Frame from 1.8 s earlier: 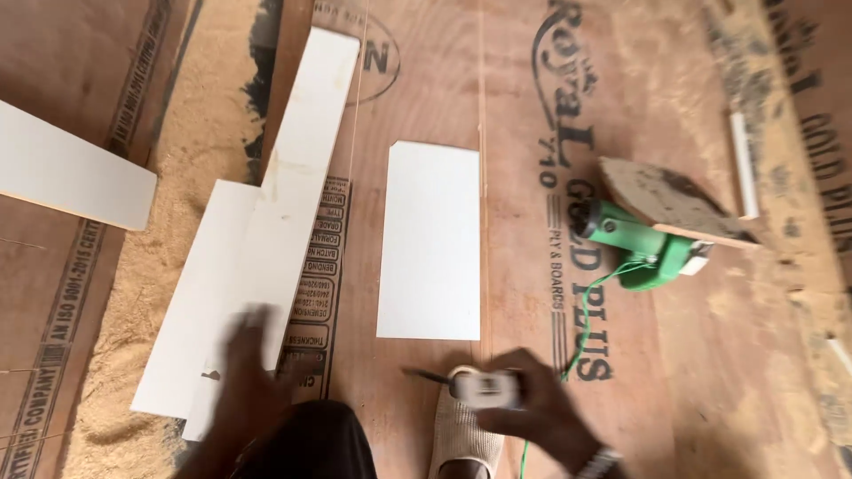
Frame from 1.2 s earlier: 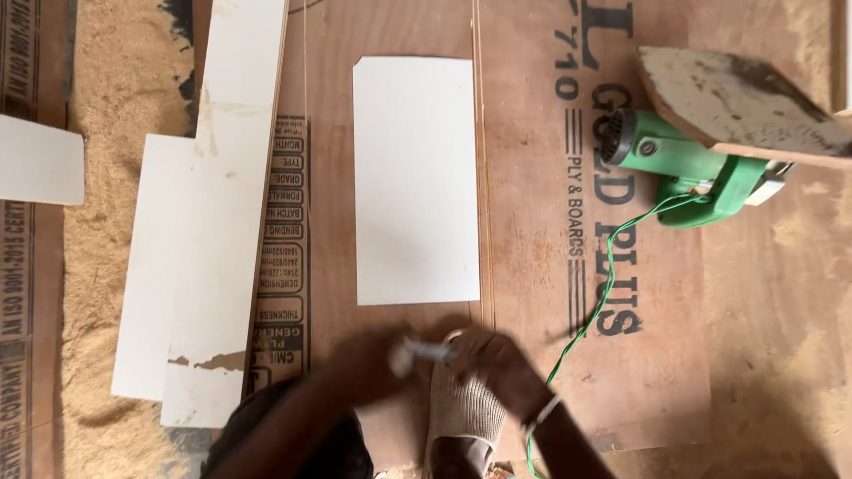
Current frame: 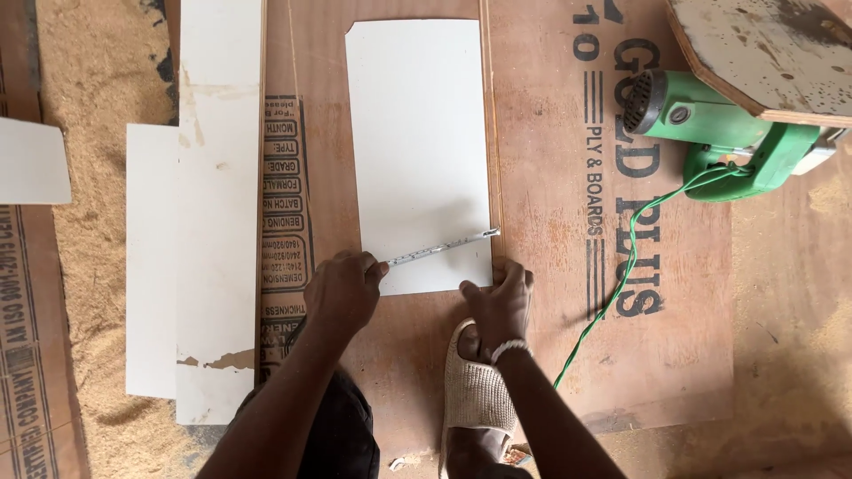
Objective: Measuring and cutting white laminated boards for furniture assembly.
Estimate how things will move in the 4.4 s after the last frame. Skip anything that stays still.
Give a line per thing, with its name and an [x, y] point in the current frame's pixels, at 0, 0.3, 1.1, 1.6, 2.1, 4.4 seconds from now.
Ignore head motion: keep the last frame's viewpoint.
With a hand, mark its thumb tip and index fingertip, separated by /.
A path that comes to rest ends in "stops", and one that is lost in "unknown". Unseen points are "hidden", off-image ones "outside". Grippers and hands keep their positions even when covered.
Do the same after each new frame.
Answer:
white laminate sheet with chipped corner: [419, 157] [416, 160] [464, 169] [481, 161] [475, 165] [462, 165]
blue and white tape measure: [359, 273] [367, 275] [387, 271] [361, 267] [366, 266] [355, 260]
left hand: [382, 268]/[373, 277] [390, 267]/[378, 280] [410, 270]/[397, 270] [375, 267]/[375, 260] [370, 272]/[380, 253] [365, 269]/[375, 247]
right hand: [464, 289]/[498, 265] [468, 284]/[490, 269] [532, 272]/[541, 259] [535, 273]/[546, 264] [528, 272]/[542, 266] unknown

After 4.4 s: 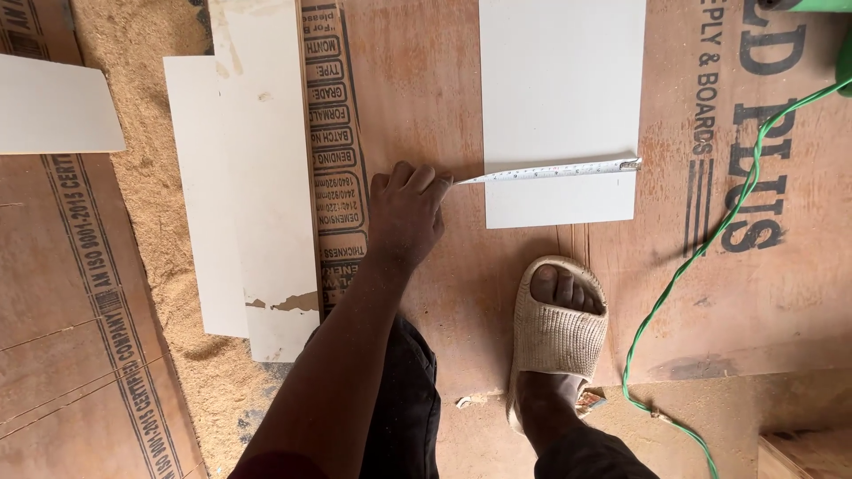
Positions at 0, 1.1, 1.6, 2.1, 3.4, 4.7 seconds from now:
blue and white tape measure: [423, 190] [417, 192] [417, 190] [417, 191] [583, 278] [633, 235]
red-orange pencil: hidden [545, 266] [537, 272] [538, 272] [632, 257] [675, 198]
left hand: [433, 200]/[444, 176] [427, 199]/[440, 178] [426, 198]/[440, 178] [427, 196]/[439, 178] [553, 253]/[533, 237] [485, 209]/[453, 191]

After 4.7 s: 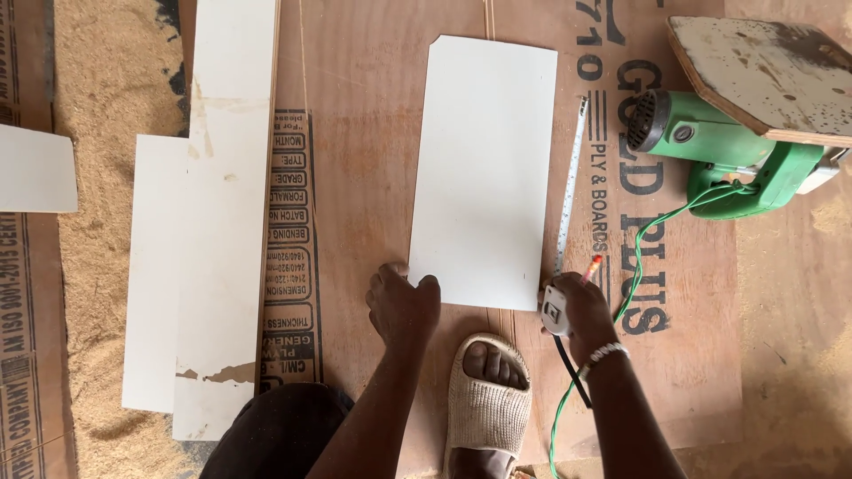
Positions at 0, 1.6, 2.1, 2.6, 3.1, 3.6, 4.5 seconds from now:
white laminate sheet with chipped corner: [483, 173] [465, 217] [455, 198] [455, 189] stops
blue and white tape measure: [556, 309] [545, 291] [560, 217] [567, 98] [559, 92] [547, 71] [594, 65]
red-orange pencil: [586, 277] [566, 265] [553, 212] [535, 115] [536, 124] [527, 91] [521, 89]
left hand: [426, 286]/[398, 269] [452, 149]/[426, 95] [407, 308]/[403, 258] [422, 258]/[406, 208] [467, 157]/[442, 100] stops
right hand: [561, 278]/[549, 285] [539, 262]/[529, 268] [548, 214]/[551, 225] [551, 116]/[556, 111] [542, 119]/[544, 110] [526, 96]/[537, 91] [509, 79]/[498, 78]

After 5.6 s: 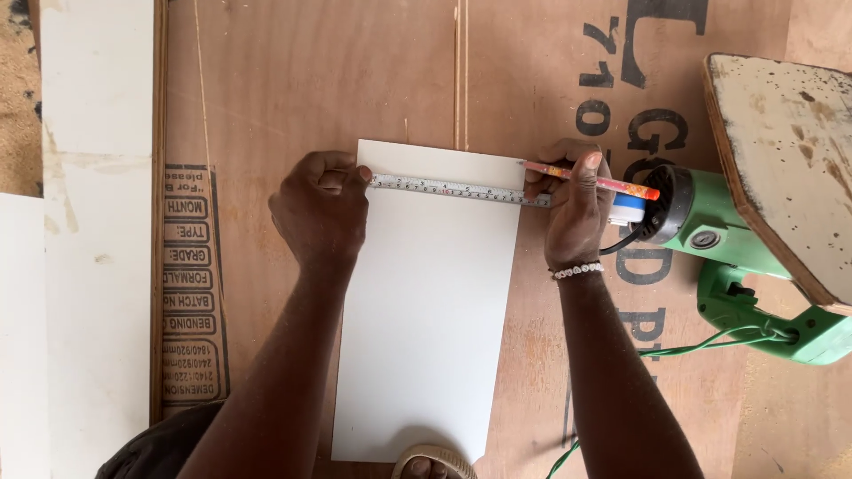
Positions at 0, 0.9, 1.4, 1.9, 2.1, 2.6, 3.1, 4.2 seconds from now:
red-orange pencil: [590, 178] [584, 191] [600, 187] [608, 176] [607, 165] [589, 171] [546, 192] [615, 176]
left hand: [363, 171]/[353, 172] [365, 171]/[355, 174] [358, 166]/[352, 172] [367, 159]/[359, 164] [369, 164]/[363, 155] [371, 163]/[367, 154] [368, 154]/[364, 150] [358, 167]/[342, 169]
right hand: [602, 155]/[554, 158] [522, 179]/[536, 180] [533, 186]/[549, 185] [534, 176]/[552, 177] [546, 167]/[559, 165] [524, 169]/[540, 169] [521, 152]/[520, 147] [624, 137]/[572, 134]

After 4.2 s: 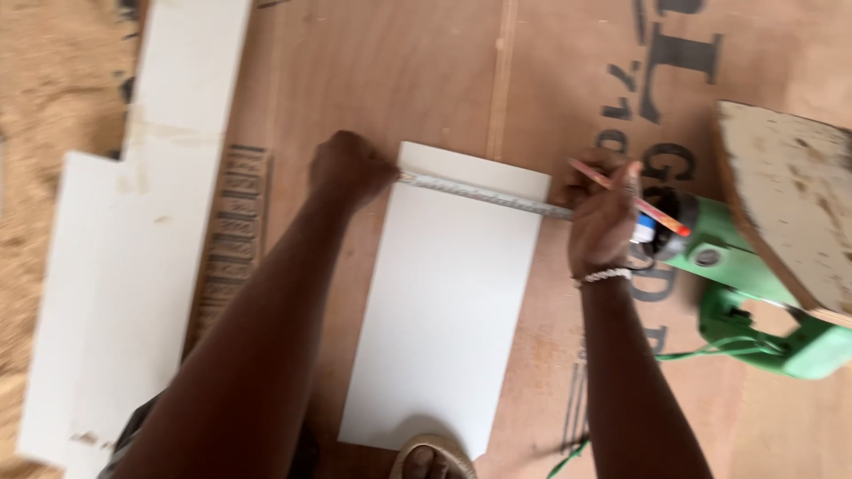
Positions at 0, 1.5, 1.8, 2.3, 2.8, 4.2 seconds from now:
red-orange pencil: [628, 197] [614, 201] [614, 198] [600, 200] stops
left hand: [391, 174]/[375, 174] [407, 167]/[395, 179] stops
right hand: [639, 162]/[590, 158] [556, 190]/[573, 192] [556, 188]/[573, 190] [546, 192]/[561, 195] stops

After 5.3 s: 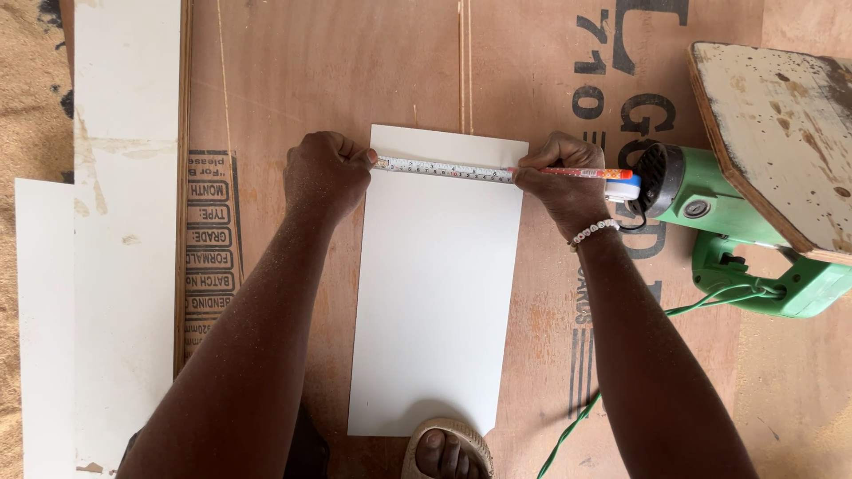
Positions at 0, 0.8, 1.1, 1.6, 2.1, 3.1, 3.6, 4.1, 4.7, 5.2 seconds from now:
red-orange pencil: [570, 172] [599, 156] [599, 154] [591, 159] [588, 156] [566, 172] stops
right hand: [514, 170]/[530, 171] [546, 157]/[557, 154] [546, 157]/[559, 152] [538, 159]/[548, 152] [529, 164]/[540, 158] [510, 171]/[525, 170] stops

